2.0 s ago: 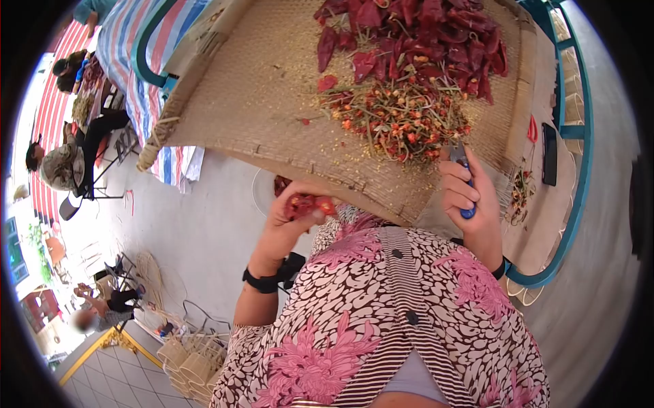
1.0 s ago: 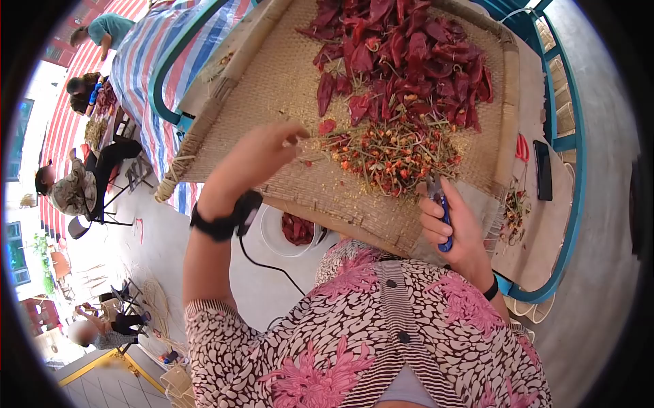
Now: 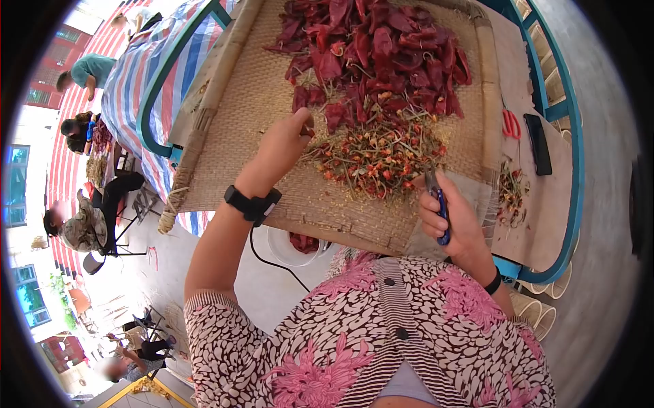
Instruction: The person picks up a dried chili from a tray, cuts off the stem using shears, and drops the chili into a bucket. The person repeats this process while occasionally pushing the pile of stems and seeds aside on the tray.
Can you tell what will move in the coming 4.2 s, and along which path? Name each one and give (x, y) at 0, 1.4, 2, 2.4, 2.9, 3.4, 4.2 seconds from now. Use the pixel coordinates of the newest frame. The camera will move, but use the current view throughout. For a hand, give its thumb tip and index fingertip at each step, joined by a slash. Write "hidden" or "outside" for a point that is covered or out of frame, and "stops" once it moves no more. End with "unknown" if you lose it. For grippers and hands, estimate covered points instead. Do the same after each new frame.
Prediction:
left hand: (309, 140)/(313, 130) (312, 145)/(309, 138) (283, 130)/(275, 130) (269, 130)/(265, 125) (287, 146)/(285, 139) (296, 151)/(299, 141) (295, 138)/(294, 131)

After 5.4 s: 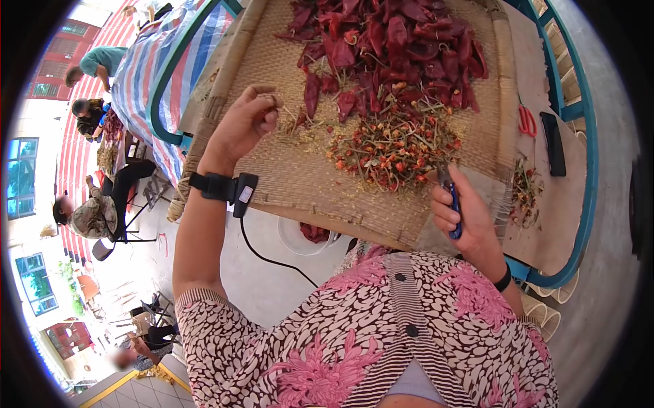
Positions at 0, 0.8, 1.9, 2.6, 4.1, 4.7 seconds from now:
blue-handled shears: (450, 201) (452, 199) (452, 200) (425, 194) hidden (428, 198)
long dried red chili: (312, 94) (312, 94) (308, 98) (381, 190) (384, 202) (391, 206)
left hand: (270, 96)/(273, 93) (301, 125)/(299, 121) (313, 100)/(304, 103) (376, 191)/(382, 170) (385, 206)/(388, 198) (391, 212)/(396, 203)
right hand: (453, 166)/(432, 175) (456, 165)/(433, 174) (456, 165)/(433, 176) (412, 199)/(416, 175) (409, 200)/(401, 216) (404, 201)/(405, 193)

